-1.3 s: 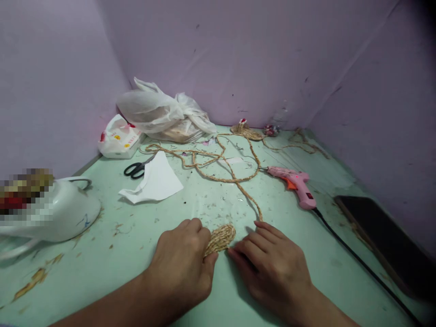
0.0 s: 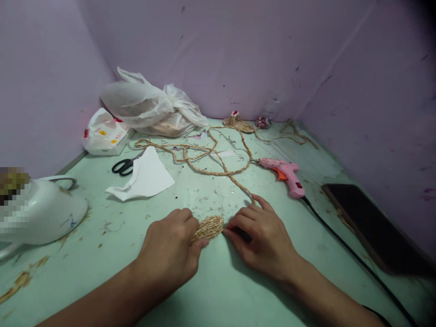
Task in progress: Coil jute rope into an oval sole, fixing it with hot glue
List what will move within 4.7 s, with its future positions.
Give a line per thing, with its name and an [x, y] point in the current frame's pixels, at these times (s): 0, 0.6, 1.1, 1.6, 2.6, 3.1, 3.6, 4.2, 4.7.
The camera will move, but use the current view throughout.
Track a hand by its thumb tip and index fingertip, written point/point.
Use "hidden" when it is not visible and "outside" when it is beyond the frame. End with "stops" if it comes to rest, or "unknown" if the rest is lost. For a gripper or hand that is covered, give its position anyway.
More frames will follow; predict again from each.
coiled jute rope sole: [207, 229] [207, 231] [199, 234] [195, 236] [205, 230] [205, 231] [195, 232] [204, 228] [203, 227]
left hand: [199, 237]/[194, 241] [203, 241]/[196, 237] [194, 244]/[194, 244] [184, 246]/[187, 239] [195, 239]/[200, 245] [196, 236]/[198, 246] stops
right hand: [228, 226]/[230, 232] [227, 226]/[225, 225] [210, 239]/[203, 240] [208, 236]/[206, 241] [218, 238]/[213, 247] [217, 238]/[215, 248] [209, 236]/[201, 242] [207, 235]/[206, 246] [207, 234]/[203, 243]

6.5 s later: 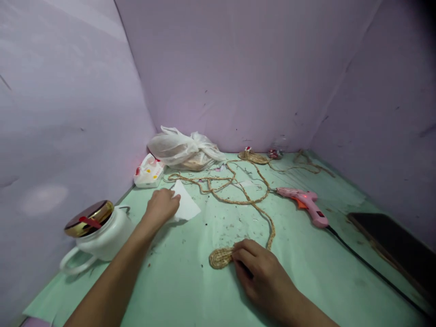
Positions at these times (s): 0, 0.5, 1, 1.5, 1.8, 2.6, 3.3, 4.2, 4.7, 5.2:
coiled jute rope sole: [225, 258] [225, 253] [232, 253] [238, 252] [240, 252] [241, 252] [239, 253] [234, 254] [238, 253] [237, 258]
pink hot glue gun: [305, 202] [305, 202] [305, 202] [305, 202] [305, 202] [305, 202] [305, 202] [305, 202] [305, 198] [308, 187]
white paper sheet: [184, 203] [163, 168] stops
left hand: [177, 193]/[177, 197] [205, 214]/[207, 207] [226, 261]/[229, 266] [232, 255]/[236, 246] [236, 255]/[237, 250] [235, 255]/[234, 258] [238, 256]/[234, 260] [214, 226]/[205, 238] [233, 262]/[234, 257] [214, 262]/[226, 262]
right hand: [241, 257]/[232, 266] [240, 258]/[232, 264] [240, 256]/[230, 260] [271, 229]/[266, 229] [259, 255]/[262, 257] [263, 247]/[265, 253] [255, 261]/[250, 267] [276, 225]/[278, 244] [305, 214]/[313, 208] [303, 211]/[300, 208]

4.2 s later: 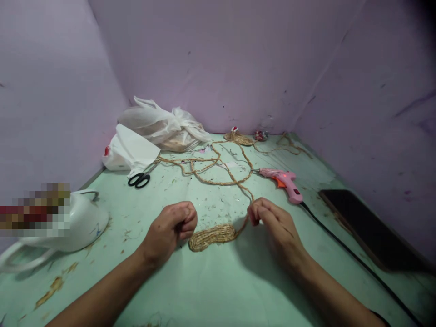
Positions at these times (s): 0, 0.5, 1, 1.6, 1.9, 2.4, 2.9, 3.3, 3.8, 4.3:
coiled jute rope sole: [213, 237] [218, 235] [217, 240] [192, 200] [196, 201] stops
pink hot glue gun: [284, 181] [285, 179] [290, 168] [266, 189] [262, 192] [258, 192] [259, 193] [259, 193] [258, 195] [257, 198]
left hand: [192, 211]/[183, 223] [214, 243]/[214, 238] [194, 245]/[207, 243] [188, 206]/[195, 195] [190, 208]/[198, 197] stops
right hand: [257, 206]/[258, 224] [283, 193]/[291, 188] [282, 191]/[280, 188] [264, 209]/[249, 199] [262, 206]/[246, 201] [260, 206]/[250, 209] [259, 208]/[256, 215] [260, 209]/[258, 215] [258, 210]/[260, 217] [257, 213]/[257, 217]

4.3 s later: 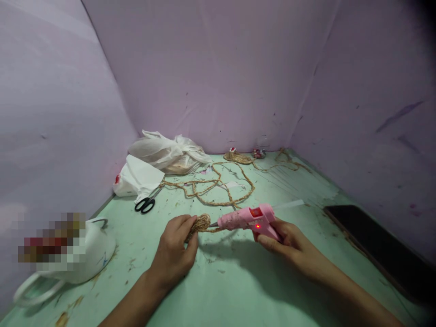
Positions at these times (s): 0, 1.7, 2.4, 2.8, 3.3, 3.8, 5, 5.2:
coiled jute rope sole: [198, 224] [211, 252] [214, 257] [217, 257] [219, 259] [219, 259] [222, 259] [225, 259]
pink hot glue gun: [253, 220] [289, 196] [292, 206] stops
left hand: [192, 232]/[197, 219] [201, 258]/[212, 245] [205, 263]/[215, 251] [205, 264]/[218, 254] [205, 263]/[219, 257] [206, 260]/[221, 261] [209, 260]/[221, 253] [214, 264]/[224, 258]
right hand: [253, 236]/[255, 240] [288, 202]/[292, 215] [237, 271]/[242, 266] [242, 256]/[243, 258] [241, 247]/[240, 250] [236, 244]/[236, 241] [243, 273]/[232, 255] [240, 273]/[234, 257]

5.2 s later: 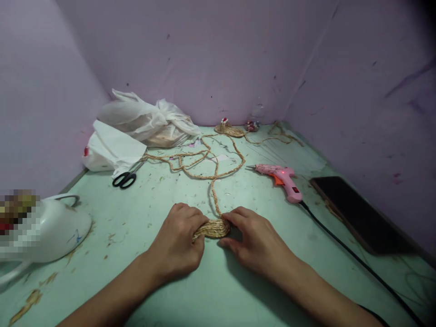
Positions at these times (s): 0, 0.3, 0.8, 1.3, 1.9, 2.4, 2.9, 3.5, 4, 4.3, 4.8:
coiled jute rope sole: [211, 230] [213, 230] [213, 231] [200, 233] [198, 237] [201, 237] [211, 233] [201, 192] [172, 193] [175, 193] [177, 196]
pink hot glue gun: [281, 177] [281, 177] [281, 177] [281, 177] [281, 177] [281, 177] [281, 177] [281, 177] [281, 177] [281, 175] [249, 180]
left hand: [199, 235]/[211, 229] [205, 238]/[214, 223] [206, 232]/[212, 236] [198, 235]/[201, 235] [198, 239]/[201, 240] [197, 238]/[199, 238] [198, 236]/[203, 229] [196, 206]/[187, 189] [187, 200]/[183, 202] [188, 200]/[184, 203] [190, 205]/[189, 204]
right hand: [226, 242]/[220, 228] [228, 240]/[224, 224] [222, 233]/[220, 235] [209, 235]/[208, 239] [210, 233]/[205, 237] [211, 235]/[205, 235] [238, 205]/[235, 203] [206, 211]/[214, 199] [291, 174]/[298, 175] [278, 190]/[288, 196] [249, 200]/[240, 196]

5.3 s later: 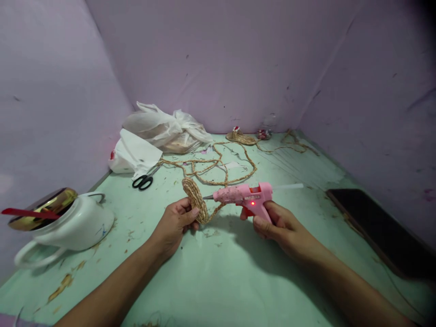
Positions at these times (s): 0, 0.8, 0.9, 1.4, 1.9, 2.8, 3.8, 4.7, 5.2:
coiled jute rope sole: [196, 200] [194, 199] [194, 198] [192, 197] [192, 197] [199, 210] [210, 227] stops
pink hot glue gun: [251, 198] [250, 200] [250, 201] [251, 204] [250, 208] [284, 179] [275, 190] stops
left hand: [207, 209]/[204, 210] [203, 206]/[204, 203] [202, 206]/[204, 201] [201, 204]/[202, 198] [201, 204]/[201, 202] [204, 216]/[199, 218] [208, 234]/[209, 231] [205, 237]/[206, 238] [204, 238]/[204, 237]
right hand: [250, 217]/[245, 216] [251, 216]/[246, 222] [251, 218]/[246, 222] [252, 223]/[250, 226] [253, 224]/[252, 228] [280, 187]/[288, 202] [223, 240]/[224, 243] [221, 241]/[226, 244] [222, 231]/[224, 233]

